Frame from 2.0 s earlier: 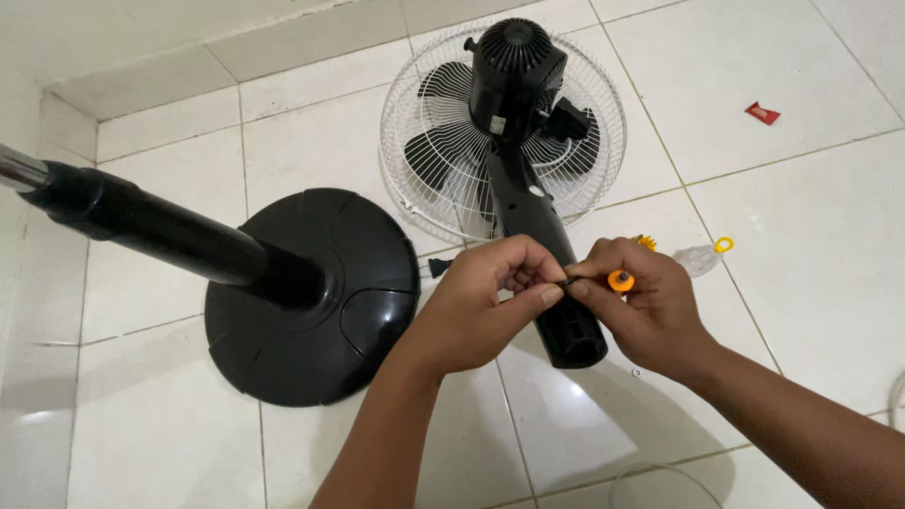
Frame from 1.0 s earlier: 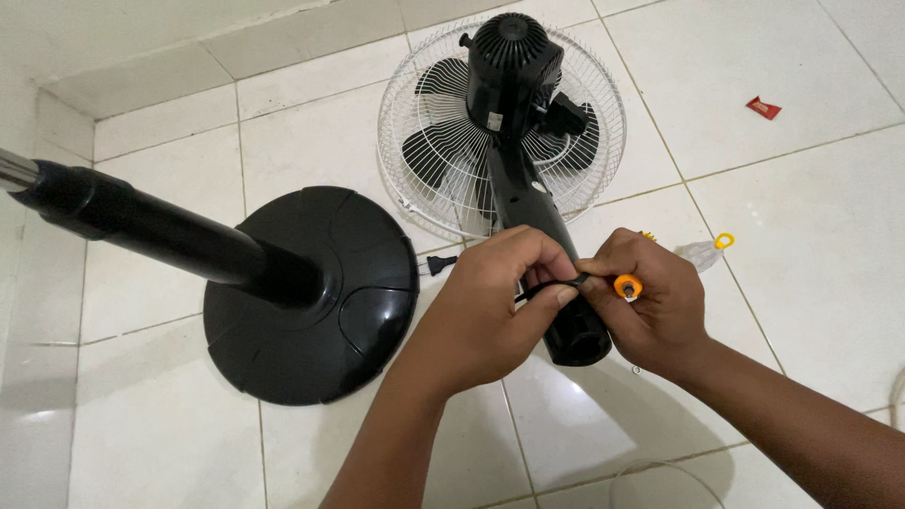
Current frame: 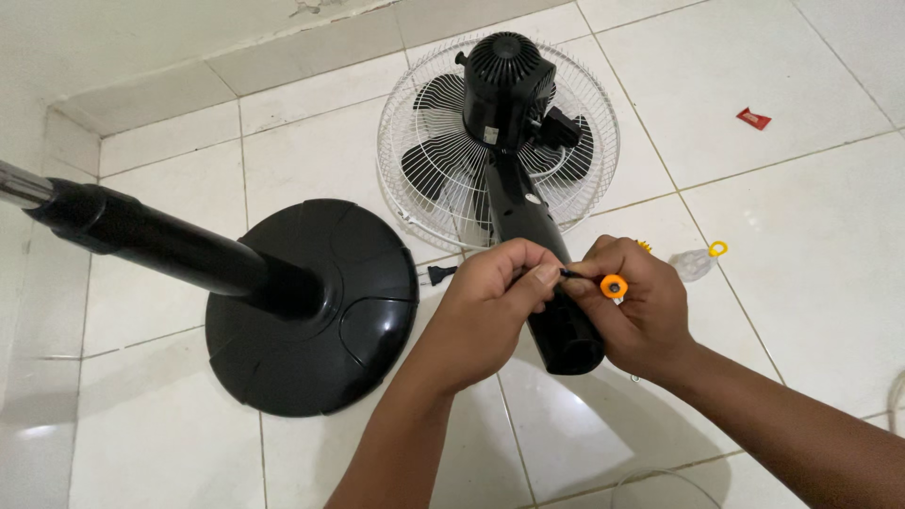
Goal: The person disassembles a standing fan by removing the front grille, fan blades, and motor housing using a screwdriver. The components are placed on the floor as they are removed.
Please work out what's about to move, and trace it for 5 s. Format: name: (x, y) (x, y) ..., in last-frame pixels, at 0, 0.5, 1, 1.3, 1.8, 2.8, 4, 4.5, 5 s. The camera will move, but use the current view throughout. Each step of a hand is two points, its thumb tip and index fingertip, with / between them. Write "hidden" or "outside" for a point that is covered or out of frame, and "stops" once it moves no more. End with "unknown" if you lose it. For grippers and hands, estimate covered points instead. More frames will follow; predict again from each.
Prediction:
orange and black screwdriver: (614, 287) (614, 286) (628, 287) (632, 289) (632, 295) (592, 325) (604, 314) (598, 324) (588, 324)
black fan neck column: (534, 243) (536, 243) (543, 241) (546, 238) (545, 239) (492, 260) (512, 250) (520, 242) (522, 242)
black power cord with plug: (440, 274) (441, 279) (447, 279) (453, 276) (451, 279) (479, 313) stops
left hand: (553, 268)/(562, 283) (556, 269)/(563, 286) (566, 288)/(572, 283) (568, 286)/(575, 282) (567, 285)/(580, 282) (479, 312)/(480, 310) (531, 279)/(546, 296) (528, 257)/(585, 281) (529, 263)/(581, 277)
right hand: (572, 280)/(578, 278) (574, 280)/(575, 273) (585, 273)/(576, 269) (588, 274)/(579, 269) (587, 280)/(581, 274) (592, 340)/(596, 323) (589, 323)/(589, 324) (587, 340)/(599, 328) (589, 340)/(586, 331)

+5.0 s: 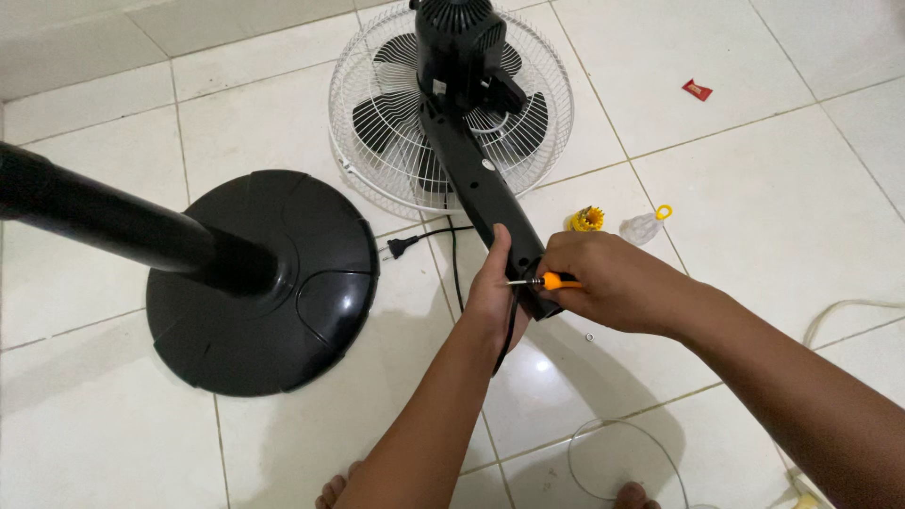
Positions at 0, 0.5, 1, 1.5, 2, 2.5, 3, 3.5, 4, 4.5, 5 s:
orange and black screwdriver: (552, 281) (549, 276) (545, 275) (562, 279) (559, 278) (555, 279) (552, 283) (543, 275) (529, 279) (522, 282) (520, 276)
black fan neck column: (486, 206) (488, 208) (486, 208) (488, 208) (488, 211) (486, 211) (488, 212) (480, 214) (476, 211) (470, 210) (466, 210)
left hand: (494, 226)/(543, 240) (497, 226)/(550, 239) (496, 225)/(546, 239) (487, 226)/(535, 241) (488, 225)/(543, 246) (485, 232)/(535, 243) (488, 231)/(530, 243) (486, 233)/(525, 244) (472, 228)/(512, 245) (461, 228)/(511, 249) (458, 228)/(506, 245)
right hand: (553, 296)/(550, 289) (556, 294)/(538, 278) (548, 293)/(535, 274) (572, 286)/(561, 267) (574, 284)/(557, 270) (573, 283)/(552, 274) (570, 286)/(554, 280) (542, 269)/(548, 246) (521, 271)/(558, 261) (517, 277)/(545, 261) (516, 282)/(534, 263)

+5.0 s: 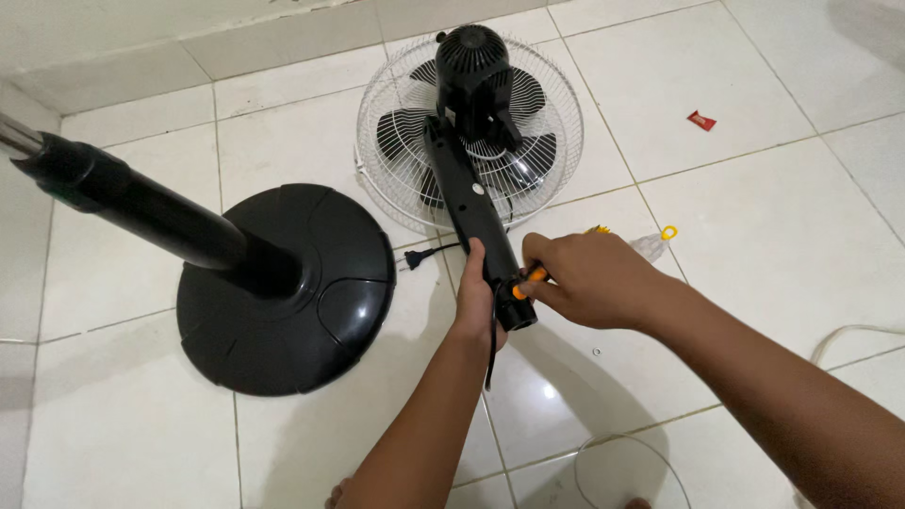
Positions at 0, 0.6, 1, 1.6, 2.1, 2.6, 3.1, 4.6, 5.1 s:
orange and black screwdriver: (526, 286) (525, 294) (534, 289) (536, 297) (536, 287) (540, 171) (503, 106) (615, 140) (643, 96)
fan head with white grille and black motor: (470, 130) (470, 130) (470, 130) (470, 130) (470, 130) (470, 130) (462, 121) (492, 172) (520, 118)
black fan neck column: (477, 225) (475, 225) (469, 227) (466, 227) (473, 228) (444, 240) (420, 264) (425, 338) (425, 338)
left hand: (469, 241)/(514, 259) (468, 245)/(511, 263) (464, 243)/(510, 264) (459, 244)/(503, 261) (473, 247)/(505, 268) (446, 274)/(450, 284) (419, 302)/(393, 292) (496, 137)/(431, 84) (501, 136)/(432, 68)
right hand: (522, 290)/(539, 274) (521, 284)/(559, 284) (517, 304)/(546, 289) (517, 311)/(555, 302) (514, 305)/(529, 293) (558, 174)/(541, 168) (482, 130)/(494, 106) (573, 146)/(603, 141) (625, 78)/(628, 89)

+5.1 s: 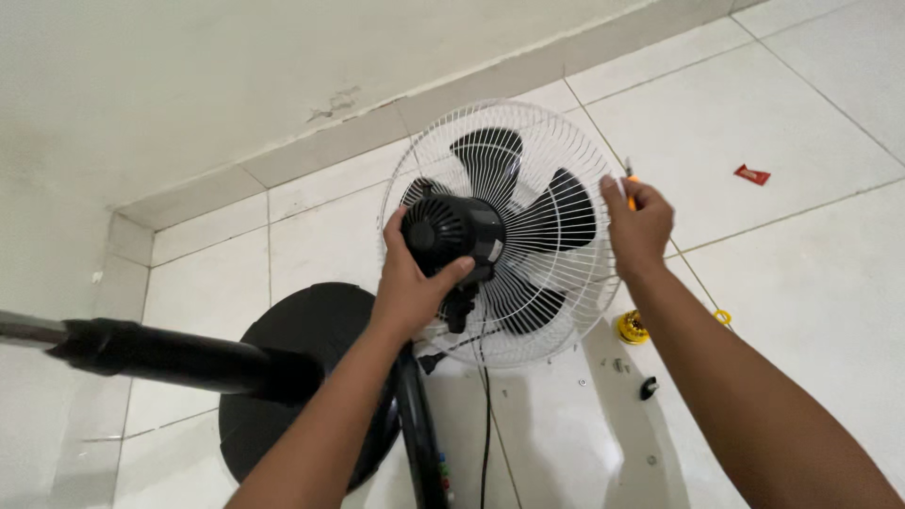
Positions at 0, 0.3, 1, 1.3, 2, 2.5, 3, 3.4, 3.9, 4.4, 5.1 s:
orange and black screwdriver: (631, 191) (645, 169) (663, 167) (624, 122) (481, 201) (581, 264) (544, 279) (537, 264) (526, 241) (514, 298) (505, 328)
fan head with white grille and black motor: (498, 233) (481, 206) (487, 239) (484, 258) (371, 297) (408, 303) (399, 280) (392, 284) (397, 285) (381, 308) (378, 298)
left hand: (469, 264)/(398, 205) (455, 318)/(368, 254) (448, 325)/(390, 259) (422, 336)/(372, 269) (375, 266)/(281, 217) (337, 287)/(323, 252) (300, 227)/(263, 217) (313, 263)/(247, 241) (309, 272)/(269, 270) (390, 251)/(341, 227) (469, 244)/(464, 206)
right hand: (606, 178)/(615, 182) (609, 182)/(628, 172) (629, 200)/(638, 169) (592, 158)/(596, 138) (456, 233)/(454, 202) (550, 269)/(562, 265) (512, 281)/(538, 277) (504, 262)/(514, 272) (522, 237)/(527, 241) (481, 320)/(494, 303) (504, 343)/(500, 328)

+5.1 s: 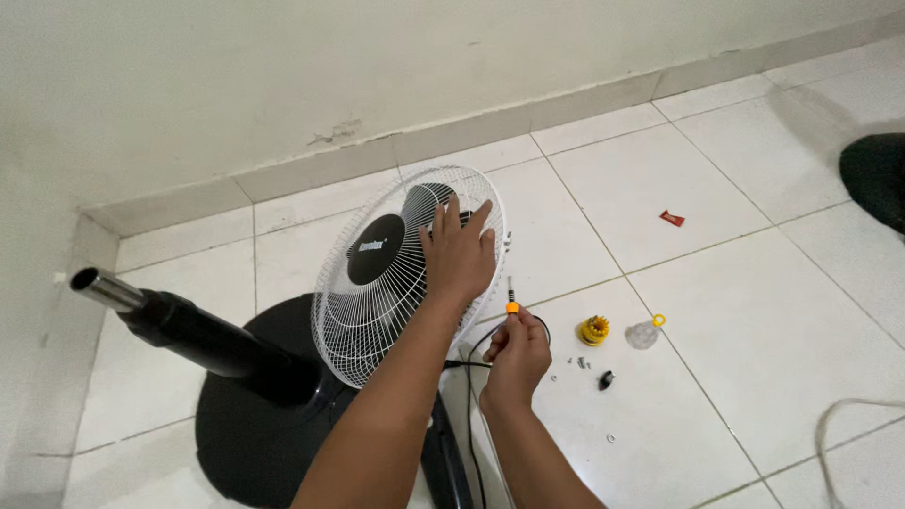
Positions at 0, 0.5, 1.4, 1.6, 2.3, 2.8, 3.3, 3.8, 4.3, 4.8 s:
orange and black screwdriver: (513, 307) (528, 297) (532, 279) (533, 282) (536, 283) (538, 288) (536, 283) (538, 286) (536, 283) (534, 278)
fan head with white grille and black motor: (409, 276) (421, 288) stops
left hand: (490, 233)/(486, 204) (512, 256)/(496, 213) stops
right hand: (513, 318)/(508, 308) (536, 297)/(522, 297) (526, 284)/(537, 280) (543, 285)/(535, 273) (535, 297)/(537, 295) (532, 295)/(536, 290) (552, 292)/(528, 295) (538, 291)/(539, 291) (556, 286)/(526, 295) (545, 284)/(528, 300)

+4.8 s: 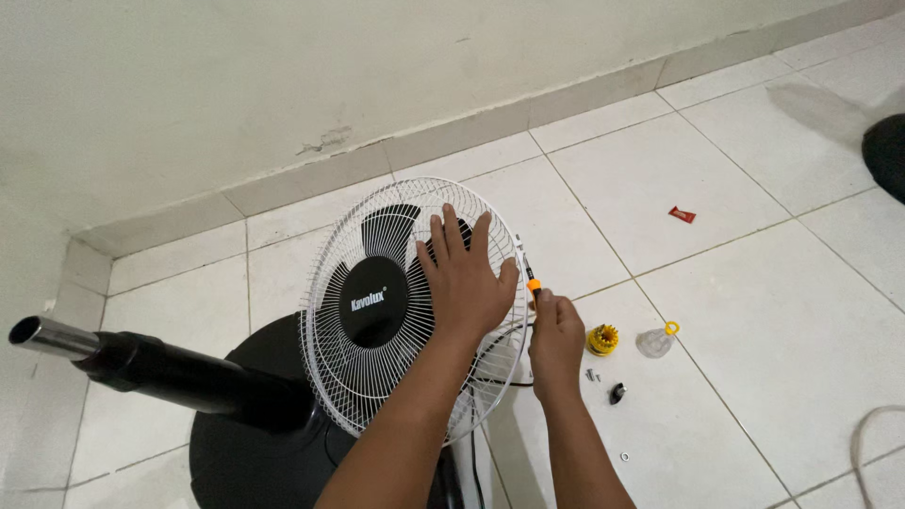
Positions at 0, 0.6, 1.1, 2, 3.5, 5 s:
orange and black screwdriver: (534, 286) (541, 288) (536, 283) (539, 287) (541, 290) (550, 302)
left hand: (510, 263)/(481, 216) (513, 260)/(484, 213) (509, 257)/(477, 212) (516, 261)/(485, 214) (513, 263)/(484, 216) (529, 273)/(503, 225)
right hand: (547, 292)/(530, 309) (542, 290)/(535, 303) (556, 280)/(532, 315) (552, 284)/(538, 306) (534, 290)/(539, 305) (561, 287)/(553, 309)

